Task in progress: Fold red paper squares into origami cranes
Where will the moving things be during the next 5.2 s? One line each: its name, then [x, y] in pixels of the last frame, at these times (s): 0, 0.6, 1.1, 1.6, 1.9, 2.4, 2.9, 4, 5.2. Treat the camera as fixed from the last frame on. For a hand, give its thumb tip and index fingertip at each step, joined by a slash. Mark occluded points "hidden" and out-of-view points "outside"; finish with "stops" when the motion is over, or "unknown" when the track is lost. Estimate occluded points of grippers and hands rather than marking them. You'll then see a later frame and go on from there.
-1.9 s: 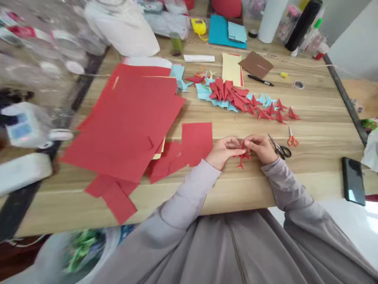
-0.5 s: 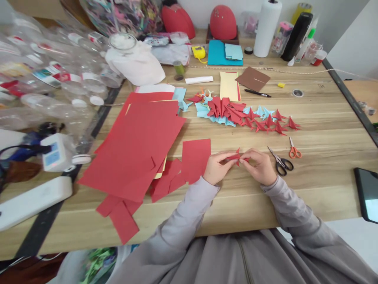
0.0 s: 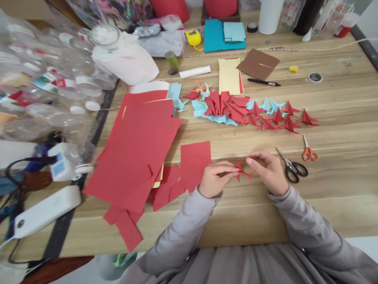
red origami crane: [241, 170] [245, 177] [245, 176] [235, 161] [238, 167] [237, 163] [234, 162] [241, 160] [238, 163]
left hand: [240, 174]/[242, 171] [243, 178]/[245, 181] [243, 177]/[246, 176] [236, 165]/[235, 160] [239, 168]/[240, 167] [237, 166]/[238, 164] [235, 164]/[235, 159] [244, 175]/[241, 171] [243, 177]/[229, 173]
right hand: [247, 160]/[247, 159] [244, 163]/[253, 172] [243, 167]/[251, 170] [255, 154]/[256, 160] [245, 160]/[250, 168] [253, 154]/[253, 166] [246, 165]/[249, 160] [244, 162]/[249, 161] [242, 167]/[246, 165]

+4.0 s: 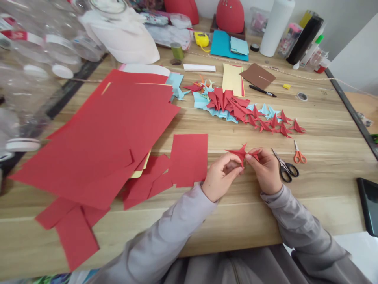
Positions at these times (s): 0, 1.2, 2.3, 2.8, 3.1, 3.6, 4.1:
red origami crane: [242, 154] [239, 156] [238, 158] [235, 158] [236, 161] [288, 133] [298, 130]
left hand: [244, 169]/[241, 165] [244, 169]/[228, 166] [235, 159]/[235, 157] [228, 159]/[233, 159] [230, 161]/[235, 162] [229, 156]/[229, 149] [230, 157]/[234, 156]
right hand: [246, 155]/[249, 156] [244, 159]/[247, 158] [241, 163]/[243, 159] [242, 168]/[242, 157] [241, 164]/[239, 165] [293, 138]/[291, 140] [310, 124]/[307, 129]

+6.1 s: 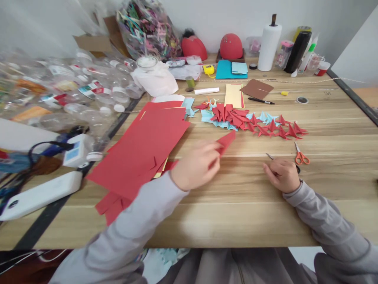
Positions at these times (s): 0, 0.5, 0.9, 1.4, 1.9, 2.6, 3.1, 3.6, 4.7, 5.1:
red paper square: [223, 145] [244, 161] [248, 166] [246, 168] [250, 166] [249, 172] [239, 160] [242, 164] [241, 161] [240, 161]
left hand: [219, 162]/[219, 168] [230, 160]/[228, 168] [233, 161]/[232, 167] [231, 153]/[230, 159] [226, 150]/[224, 161] [231, 163]/[233, 149] [223, 163]/[226, 163] [225, 170]/[230, 169] [224, 164]/[216, 176] [230, 172]/[228, 163]
right hand: [265, 166]/[275, 178] [273, 162]/[271, 172] [261, 162]/[262, 166] [258, 166]/[259, 168] [262, 162]/[263, 164] [260, 163]/[259, 164] [256, 179]/[255, 155] [259, 172]/[248, 167] [260, 161]/[264, 165] [258, 161]/[263, 164]

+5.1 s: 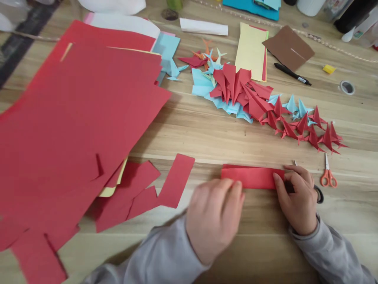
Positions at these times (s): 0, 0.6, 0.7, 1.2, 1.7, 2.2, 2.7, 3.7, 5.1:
left hand: [238, 194]/[237, 182] [256, 215]/[252, 180] [256, 214]/[251, 180] [254, 212]/[250, 180] [254, 212]/[253, 183] [254, 212]/[253, 183] [254, 212]/[255, 184] [255, 212]/[256, 184] [262, 222]/[255, 184]
right hand: [276, 177]/[282, 183] [276, 179]/[282, 184] [276, 179]/[281, 184] [278, 181]/[286, 170] [278, 184]/[274, 178] [278, 185]/[274, 180] [278, 186]/[274, 183] [274, 187]/[276, 181] [259, 202]/[259, 189]

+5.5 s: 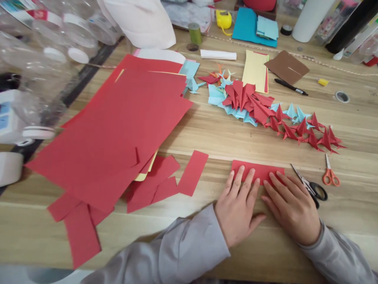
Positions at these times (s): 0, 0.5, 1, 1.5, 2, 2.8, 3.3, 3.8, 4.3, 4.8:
left hand: [266, 215]/[259, 179] [257, 207]/[253, 184] [257, 209]/[253, 187] [258, 208]/[251, 182] [258, 209]/[249, 180] [262, 209]/[263, 183] [260, 208]/[261, 182] [246, 210]/[239, 179] [265, 209]/[259, 177] [266, 211]/[263, 180]
right hand: [265, 196]/[264, 184] [272, 195]/[266, 186] [273, 194]/[268, 186] [272, 195]/[268, 186] [271, 196]/[268, 187] [265, 198]/[266, 182] [262, 196]/[264, 180] [262, 196]/[262, 180] [264, 191]/[263, 180] [287, 197]/[283, 189]

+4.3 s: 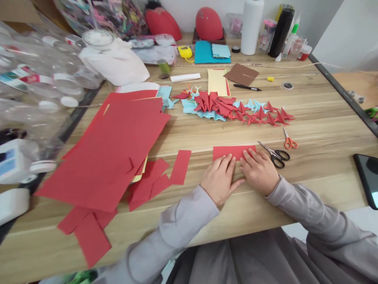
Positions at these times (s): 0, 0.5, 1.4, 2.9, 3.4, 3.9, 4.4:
red paper square: [234, 152] [234, 152] [234, 153] [234, 150] [231, 143] [233, 150] [222, 143]
left hand: [244, 179]/[235, 158] [245, 181]/[239, 159] [218, 172]/[220, 161] [233, 158]/[234, 158] [212, 149]/[216, 143] [231, 158]/[233, 158] [215, 150]/[222, 148]
right hand: [241, 167]/[240, 160] [256, 164]/[254, 160] [253, 164]/[249, 164] [241, 154]/[235, 157] [249, 147]/[246, 148] [240, 159]/[232, 159] [257, 142]/[252, 143]

